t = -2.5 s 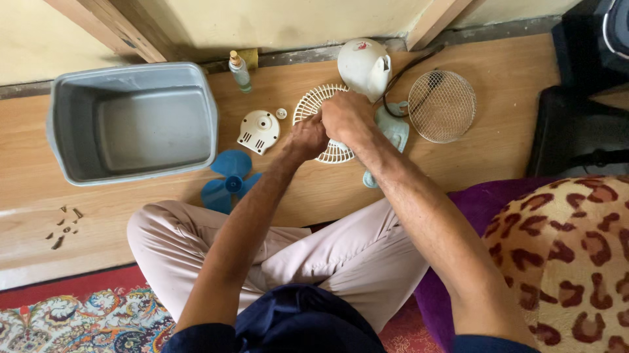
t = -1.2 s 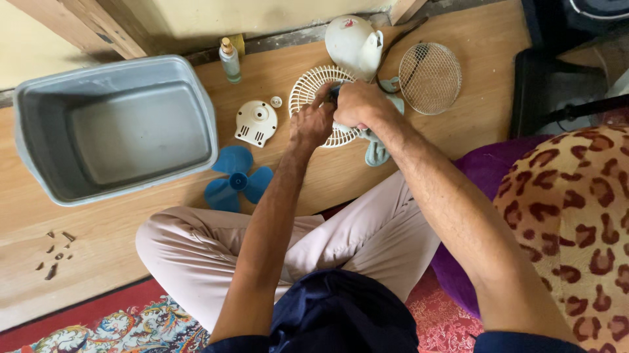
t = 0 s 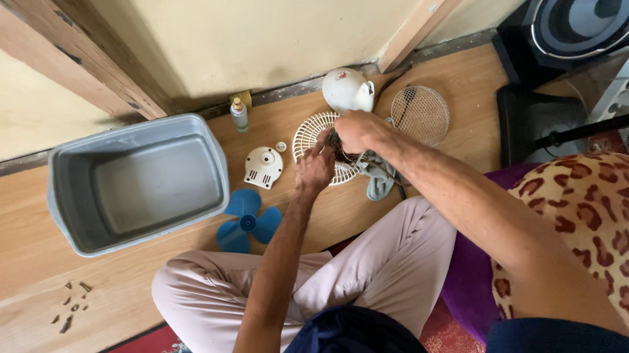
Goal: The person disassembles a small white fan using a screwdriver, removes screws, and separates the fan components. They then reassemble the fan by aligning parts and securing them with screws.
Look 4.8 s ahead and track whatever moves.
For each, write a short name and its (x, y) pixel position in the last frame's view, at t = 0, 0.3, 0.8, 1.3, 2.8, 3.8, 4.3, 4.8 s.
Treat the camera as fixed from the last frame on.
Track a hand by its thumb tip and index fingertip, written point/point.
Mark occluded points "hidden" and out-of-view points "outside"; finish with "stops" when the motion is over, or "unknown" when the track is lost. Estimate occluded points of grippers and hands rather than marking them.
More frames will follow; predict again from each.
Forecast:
white fan rear grille with motor: (329, 148) (328, 147) (328, 149) (330, 149) (342, 152) (350, 157) (344, 157) (350, 157)
left hand: (333, 155)/(332, 152) (332, 156)/(331, 153) (329, 157)/(330, 150) (327, 155)/(328, 150) (350, 157)/(348, 143) (345, 146)/(341, 137) (337, 143)/(335, 129) (349, 151)/(344, 135)
right hand: (350, 143)/(350, 140) (356, 152)/(354, 149) (356, 153)/(363, 153) (336, 148)/(337, 145) (355, 151)/(347, 134) (339, 142)/(335, 113) (343, 149)/(349, 129) (362, 138)/(347, 128)

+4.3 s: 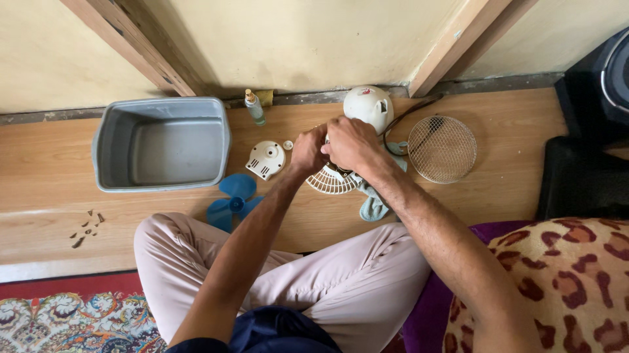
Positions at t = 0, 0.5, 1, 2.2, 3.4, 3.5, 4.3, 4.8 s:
left hand: (330, 147)/(330, 133) (338, 157)/(337, 141) (341, 153)/(342, 147) (338, 143)/(337, 145) (330, 148)/(326, 156) (332, 152)/(328, 155) (323, 165)/(332, 160) (324, 150)/(325, 144)
right hand: (324, 151)/(337, 134) (347, 145)/(334, 132) (345, 144)/(338, 141) (322, 148)/(328, 136) (310, 142)/(327, 121) (315, 141)/(329, 122) (326, 151)/(305, 124) (309, 139)/(312, 111)

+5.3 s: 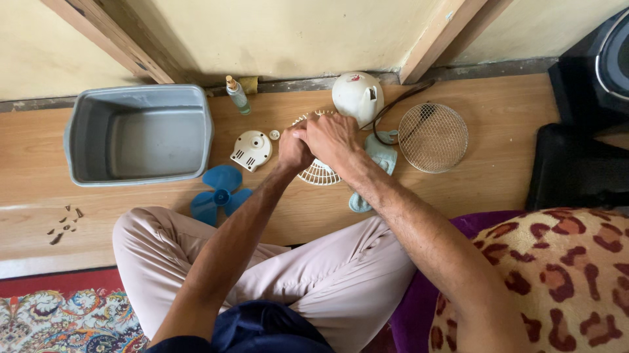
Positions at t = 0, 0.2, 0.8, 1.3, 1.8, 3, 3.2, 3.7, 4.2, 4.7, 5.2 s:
left hand: (318, 136)/(315, 135) (314, 135)/(310, 132) (321, 157)/(322, 143) (310, 153)/(309, 150) (320, 149)/(319, 138) (327, 155)/(317, 135) (329, 156)/(317, 127) (324, 153)/(316, 133) (330, 150)/(318, 130) (328, 148)/(323, 129) (336, 151)/(326, 145)
right hand: (295, 137)/(318, 129) (304, 134)/(309, 120) (316, 140)/(300, 124) (298, 144)/(295, 118) (310, 120)/(321, 106) (332, 131)/(310, 106) (328, 144)/(298, 119) (321, 127)/(325, 110) (325, 140)/(306, 126) (328, 139)/(309, 118) (340, 131)/(317, 116)

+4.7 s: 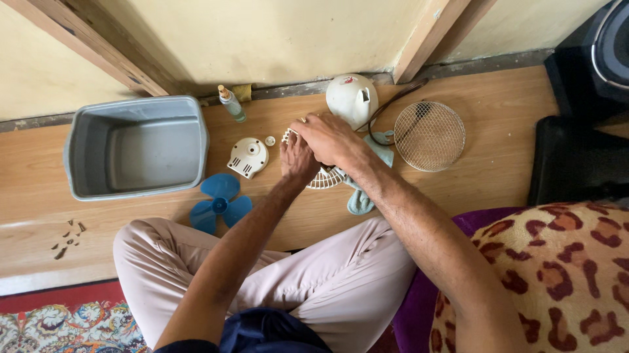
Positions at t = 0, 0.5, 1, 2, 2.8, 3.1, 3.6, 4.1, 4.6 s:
screwdriver with dark red handle: hidden hidden hidden hidden hidden hidden (289, 142) (234, 151) (198, 159)
left hand: (320, 154)/(314, 136) (327, 156)/(318, 151) (314, 155)/(315, 135) (312, 149)/(314, 139) (315, 148)/(313, 139) (312, 152)/(310, 147) (280, 158)/(272, 153) (230, 159)/(226, 155) (175, 162)/(172, 159)
right hand: (317, 146)/(297, 126) (327, 138)/(304, 124) (337, 125)/(317, 113) (329, 122)/(312, 109) (333, 124)/(315, 110) (324, 135)/(308, 118) (289, 145)/(279, 134) (242, 157)/(237, 148) (215, 182)/(204, 161)

